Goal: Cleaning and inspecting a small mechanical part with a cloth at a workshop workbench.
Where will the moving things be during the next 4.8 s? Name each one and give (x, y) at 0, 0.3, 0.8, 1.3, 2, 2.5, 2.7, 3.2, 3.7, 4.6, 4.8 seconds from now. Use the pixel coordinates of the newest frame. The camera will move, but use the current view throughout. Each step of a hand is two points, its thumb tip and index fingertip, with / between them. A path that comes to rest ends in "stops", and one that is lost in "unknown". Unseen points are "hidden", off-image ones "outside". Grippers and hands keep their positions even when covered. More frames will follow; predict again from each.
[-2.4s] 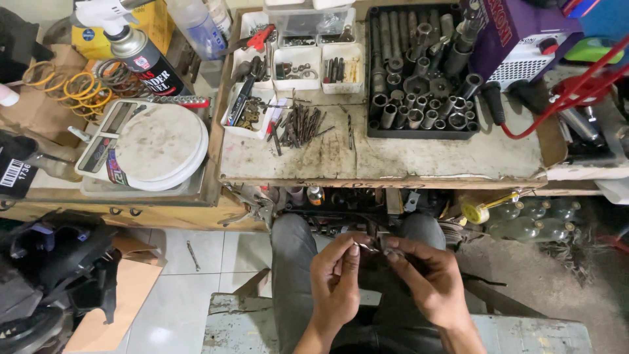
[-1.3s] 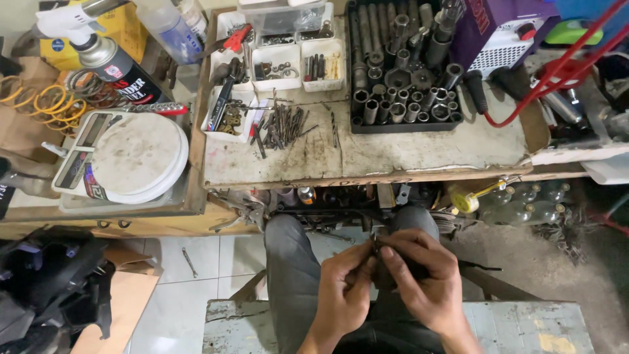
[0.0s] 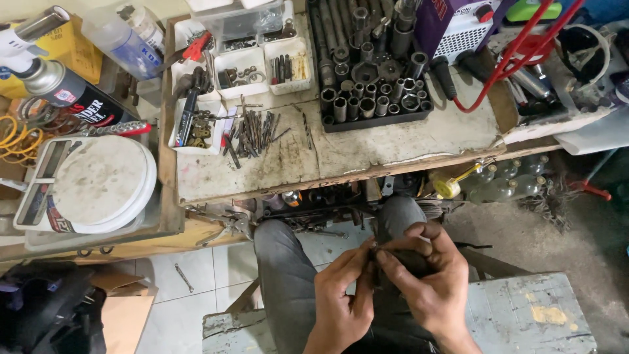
dark gray abrasive cloth: (405, 265) (406, 265) (410, 263) (410, 268) (414, 267) (412, 270) (413, 271) (412, 273) (413, 276) (405, 285) (412, 272)
short silver drill bit: (372, 253) (373, 252) (381, 248) (380, 251) (387, 256) (384, 252) (384, 254) (384, 256) (385, 259) (377, 253) (379, 259)
left hand: (369, 274)/(374, 245) (369, 273)/(375, 243) (373, 276)/(382, 246) (376, 272)/(380, 249) (386, 281)/(384, 269) (384, 278)/(382, 273) (384, 277)/(380, 271) (384, 276)/(378, 272) (384, 279)/(377, 275) (370, 285)/(368, 272) (377, 280)/(370, 278)
right hand: (384, 261)/(404, 239) (386, 262)/(406, 238) (392, 257)/(410, 234) (394, 263)/(418, 236) (399, 258)/(415, 246) (398, 262)/(424, 244) (398, 264)/(423, 247) (399, 263)/(430, 252) (398, 266)/(427, 255) (386, 276)/(412, 260) (396, 264)/(425, 251)

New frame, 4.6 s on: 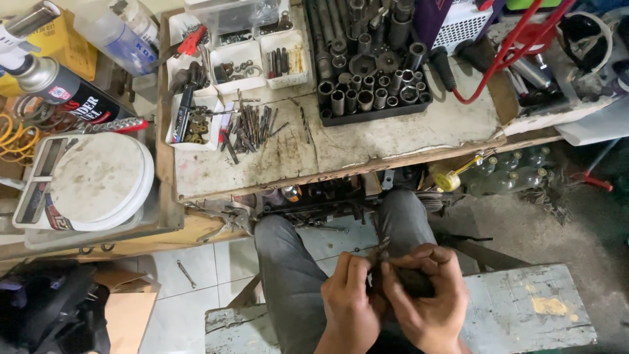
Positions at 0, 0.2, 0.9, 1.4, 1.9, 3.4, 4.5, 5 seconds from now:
dark gray abrasive cloth: (411, 280) (418, 267) (408, 253) (414, 266) (408, 264) (412, 274) (467, 258) (463, 260)
short silver drill bit: (381, 249) (383, 255) (398, 260) (390, 260) (382, 255) (392, 266) hidden hidden
left hand: (375, 281)/(373, 268) (382, 275)/(375, 274) (387, 279)/(388, 271) (377, 270)/(384, 258) (372, 260)/(372, 236) (386, 274)/(388, 261) (281, 56)/(276, 50) (253, 69)/(248, 63)
right hand: (391, 272)/(418, 255) (401, 260)/(430, 246) (417, 244)/(426, 237) (401, 264)/(398, 254) (401, 259)/(398, 252) (406, 274)/(404, 262) (495, 241)/(495, 234) (490, 239)/(489, 234)

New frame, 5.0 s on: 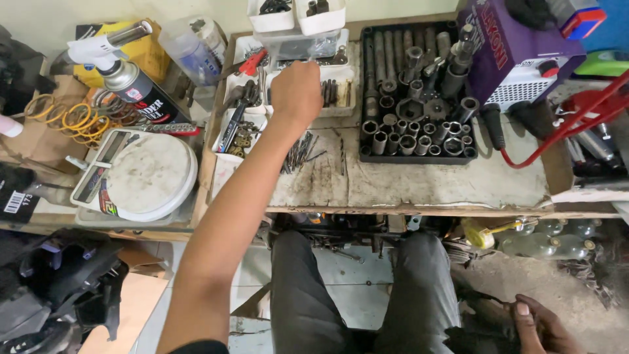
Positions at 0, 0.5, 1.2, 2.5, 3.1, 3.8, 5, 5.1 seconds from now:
dark gray abrasive cloth: (486, 326) (467, 326) (456, 322) (363, 282) (358, 302) (376, 299) (386, 286) (398, 282)
left hand: (311, 93)/(308, 87) (277, 169)/(275, 167) (267, 178)/(266, 180) (340, 301)/(341, 303) (345, 294)/(350, 286) (365, 294)/(357, 310) (352, 300)/(351, 290) (348, 297)/(349, 288)
right hand: (521, 311)/(520, 306) (502, 300)/(504, 294) (489, 295)/(488, 287) (378, 259)/(384, 229) (370, 285)/(367, 292) (391, 284)/(398, 309) (390, 322)/(398, 295) (396, 318)/(406, 274)

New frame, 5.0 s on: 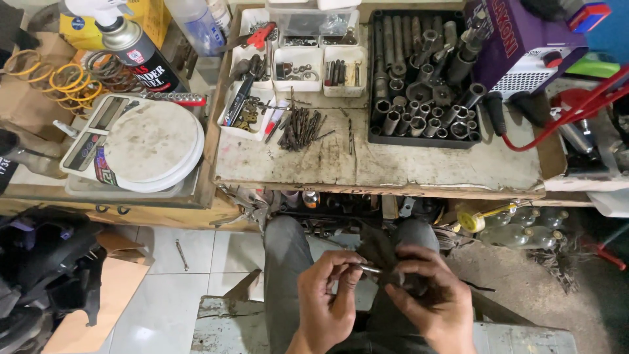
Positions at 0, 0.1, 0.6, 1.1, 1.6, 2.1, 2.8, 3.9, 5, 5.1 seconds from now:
dark gray abrasive cloth: (388, 261) (399, 257) (393, 272) (392, 283) (404, 282) (392, 273) (385, 289) (398, 280) (403, 280) (403, 281)
long dark steel drill bit: (368, 268) (365, 267) (356, 259) (360, 259) (368, 265) (357, 264) (367, 266) (380, 264) (379, 270) (379, 271)
left hand: (359, 271)/(359, 261) (356, 268)/(356, 259) (339, 259)/(341, 247) (347, 257)/(350, 248) (359, 268)/(366, 255) (351, 265)/(352, 255) (364, 263)/(362, 260) (376, 265)/(377, 259) (374, 260)/(367, 280) (374, 261)/(368, 282)
right hand: (391, 294)/(401, 269) (396, 291)/(407, 249) (412, 289)/(406, 264) (397, 290)/(408, 279) (416, 277)/(418, 259) (400, 287)/(410, 258) (388, 282)/(380, 270) (408, 276)/(398, 268) stops

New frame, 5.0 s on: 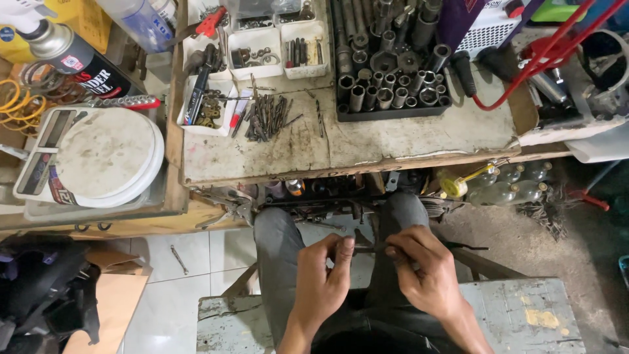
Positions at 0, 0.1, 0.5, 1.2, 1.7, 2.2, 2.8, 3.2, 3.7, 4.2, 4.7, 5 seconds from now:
dark gray abrasive cloth: (390, 256) (391, 256) (394, 256) (394, 253) (390, 253) (380, 254) (374, 258) (378, 263) (369, 267) (381, 246) (361, 227) (372, 233)
long dark steel drill bit: (364, 250) (364, 251) (367, 246) (365, 248) (363, 247) (356, 246) (354, 245) (331, 240) (351, 251) (337, 241) (355, 248) (365, 252)
left hand: (356, 242)/(352, 262) (356, 242)/(354, 264) (361, 247)/(361, 246) (355, 245)/(355, 250) (356, 245)/(354, 242) (347, 244)/(348, 241) (351, 246)/(356, 243) (314, 243)/(325, 235) (349, 255)/(351, 241) (339, 246)/(343, 231) (360, 273)/(364, 224) (370, 264)/(372, 253)
right hand: (396, 254)/(388, 243) (395, 254)/(386, 245) (398, 254)/(389, 245) (401, 253)/(392, 242) (396, 250)/(388, 243) (388, 254)/(383, 242) (374, 262)/(367, 246) (394, 258)/(393, 254) (364, 266)/(364, 252) (393, 249)/(389, 240) (373, 258)/(370, 236) (393, 251)/(393, 236)

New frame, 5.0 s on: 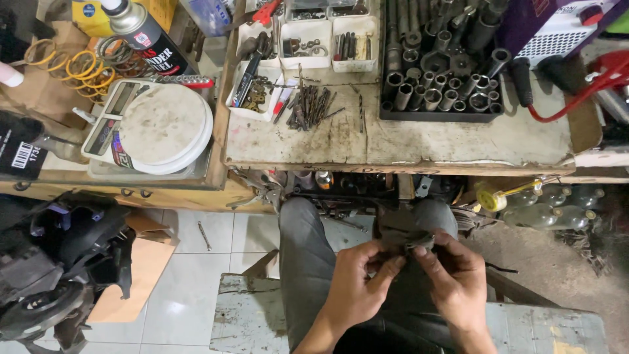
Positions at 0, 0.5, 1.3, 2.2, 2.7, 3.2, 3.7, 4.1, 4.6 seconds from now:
dark gray abrasive cloth: (403, 236) (399, 242) (406, 245) (383, 250) (384, 250) (399, 248) (416, 249) (392, 242) (388, 261)
long dark steel drill bit: (395, 253) (401, 252) (412, 269) hidden hidden hidden (399, 256) hidden hidden
left hand: (401, 265)/(404, 255) (396, 265)/(407, 257) (402, 270)/(405, 289) (394, 272)/(400, 279) (394, 267)/(396, 280) (395, 263)/(396, 283) (392, 263)/(394, 258) (382, 261)/(389, 251) (381, 255)/(367, 275)
right hand: (423, 256)/(425, 242) (414, 259)/(410, 251) (431, 266)/(430, 245) (408, 270)/(399, 256) (412, 262)/(404, 250) (426, 257)/(419, 261) (424, 262)/(422, 255) (407, 278)/(393, 253) (397, 281)/(392, 261)

